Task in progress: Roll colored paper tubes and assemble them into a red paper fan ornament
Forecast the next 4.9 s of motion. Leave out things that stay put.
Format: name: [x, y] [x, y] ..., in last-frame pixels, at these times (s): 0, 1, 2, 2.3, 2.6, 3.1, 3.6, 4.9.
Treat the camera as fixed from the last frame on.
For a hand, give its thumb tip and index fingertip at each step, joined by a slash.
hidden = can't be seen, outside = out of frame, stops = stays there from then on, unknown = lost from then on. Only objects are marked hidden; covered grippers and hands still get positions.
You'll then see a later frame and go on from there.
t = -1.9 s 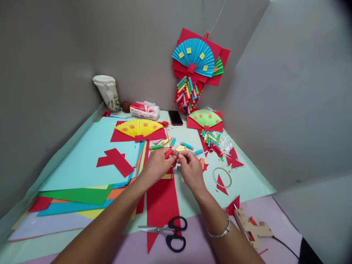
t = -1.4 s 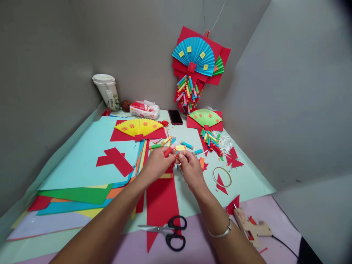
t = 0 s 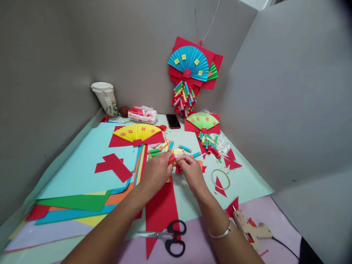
red tube with pale pink tip: [172, 158] [143, 151] [138, 176] [135, 179] [126, 202] [131, 194] [131, 191] [141, 189]
red swallowtail paper banner: [161, 209] [161, 209] [161, 209] [161, 209] [161, 209] [161, 209] [160, 201] [162, 194]
red string with tassel: [166, 137] [179, 134] [179, 136] [177, 138] stops
yellow paper tube with orange ends: [168, 180] [168, 180] [168, 180] [168, 180] [168, 180] [169, 170] stops
left hand: [171, 161]/[173, 160] [156, 156]/[152, 160] [152, 181]/[152, 183] [151, 182]/[149, 185] [138, 181]/[137, 195] [144, 184]/[138, 199] [144, 185]/[146, 187] [154, 189]/[157, 189]
right hand: [179, 161]/[176, 163] [190, 125]/[188, 129] [188, 123]/[190, 127] [174, 135]/[175, 137] [166, 179]/[165, 174] [172, 172]/[174, 169] [171, 185]/[172, 182] [174, 206]/[171, 190]

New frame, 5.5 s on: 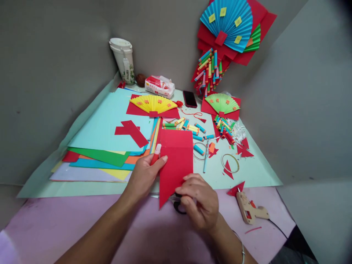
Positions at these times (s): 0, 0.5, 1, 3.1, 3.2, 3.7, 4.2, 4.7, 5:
red tube with pale pink tip: [156, 153] [145, 148] [121, 137] [164, 167] [192, 192] [196, 198] [127, 134] [134, 139] [135, 140]
red swallowtail paper banner: [176, 160] [167, 155] [148, 146] [196, 147] [201, 145] [180, 150] [170, 160] [176, 185] [165, 171]
black-handled scissors: [177, 202] [177, 202] [172, 202] [181, 218] stops
green paper tube with orange ends: [162, 136] [162, 136] [162, 136] [162, 136] [193, 202] [196, 207] [138, 141] [144, 146] [144, 147]
left hand: [169, 158]/[166, 161] [160, 149]/[158, 151] [140, 141]/[135, 139] [179, 173]/[173, 173] [203, 211]/[193, 200] [199, 214]/[193, 214] [136, 136]/[128, 143] [143, 142]/[138, 147] [143, 143]/[138, 147]
right hand: [183, 193]/[175, 186] [194, 173]/[192, 170] [177, 210]/[175, 204] [213, 149]/[211, 153] [216, 150]/[212, 154] [195, 152]/[188, 155] [192, 158]/[180, 162] [194, 165]/[181, 172] [189, 160]/[175, 167]

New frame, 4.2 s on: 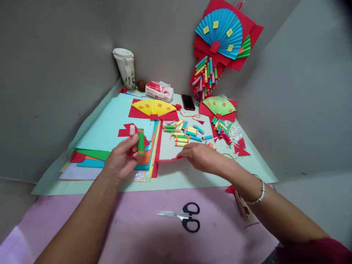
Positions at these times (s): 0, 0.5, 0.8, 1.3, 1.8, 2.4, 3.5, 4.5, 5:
red tube with pale pink tip: [133, 134] [138, 139] [139, 140] [138, 140] [140, 141] [144, 143] [151, 129] hidden hidden
red swallowtail paper banner: [171, 159] [176, 182] [166, 169] [178, 181] [192, 196] [223, 176] [183, 174] [227, 159] [232, 158]
green paper tube with orange ends: [141, 142] [146, 147] [146, 148] [145, 147] [147, 148] [151, 150] [152, 138] [172, 121] [177, 116]
left hand: [140, 136]/[133, 142] [147, 142]/[142, 146] [147, 142]/[142, 146] [145, 142]/[140, 147] [148, 143]/[143, 147] [151, 145]/[148, 146] [159, 129]/[156, 128] [185, 142]/[186, 134] [186, 131]/[183, 126]
right hand: [192, 156]/[180, 160] [193, 163]/[181, 170] [188, 158]/[176, 165] unknown

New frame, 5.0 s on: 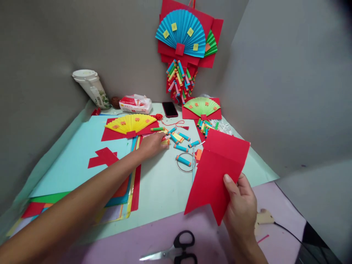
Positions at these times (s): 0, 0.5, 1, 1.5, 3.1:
red tube with pale pink tip: hidden [181, 154] [174, 140] hidden [96, 152]
red swallowtail paper banner: [218, 172] [219, 170] [225, 171] [225, 169] [208, 180]
white tape roll: [185, 162] [185, 162] [185, 162] [186, 164] [110, 154]
light blue pen: [194, 163] [194, 163] [194, 163] [198, 168] [103, 128]
blue paper tube with orange ends: [184, 161] [185, 159] [183, 148] hidden [176, 152]
left hand: [169, 145]/[166, 139] [183, 160]/[179, 157] [178, 146]/[175, 141] [193, 160]/[195, 160] [118, 148]/[114, 155]
right hand: [228, 174]/[225, 168] [229, 174]/[226, 168] [233, 175]/[231, 169] [234, 174]/[232, 169] [214, 177]/[222, 151]

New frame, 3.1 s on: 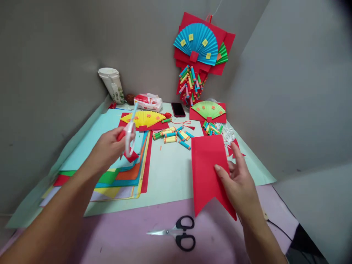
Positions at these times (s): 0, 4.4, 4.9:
red tube with pale pink tip: [122, 136] hidden [121, 172]
red swallowtail paper banner: [211, 169] [207, 148] [212, 152]
white tape roll: [130, 139] hidden [119, 180]
light blue pen: [134, 115] hidden [107, 157]
right hand: [217, 167]/[226, 146] [212, 142]/[208, 139] [212, 148]/[207, 145]

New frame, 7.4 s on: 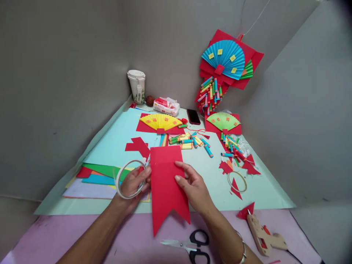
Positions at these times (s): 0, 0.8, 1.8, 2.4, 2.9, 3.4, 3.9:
red swallowtail paper banner: [168, 181] [163, 188] [165, 190] [207, 172] [226, 153] [216, 149] [236, 168]
light blue pen: [147, 163] [146, 148] [150, 148] [150, 156] [153, 155] stops
left hand: [153, 168]/[151, 176] [154, 171]/[149, 173] [157, 172]/[150, 172] stops
right hand: [177, 176]/[176, 164] [184, 155]/[183, 158] [212, 158]/[209, 154] [211, 168]/[209, 165] [230, 150]/[229, 144] [220, 147]/[220, 140] [240, 165]/[235, 158]

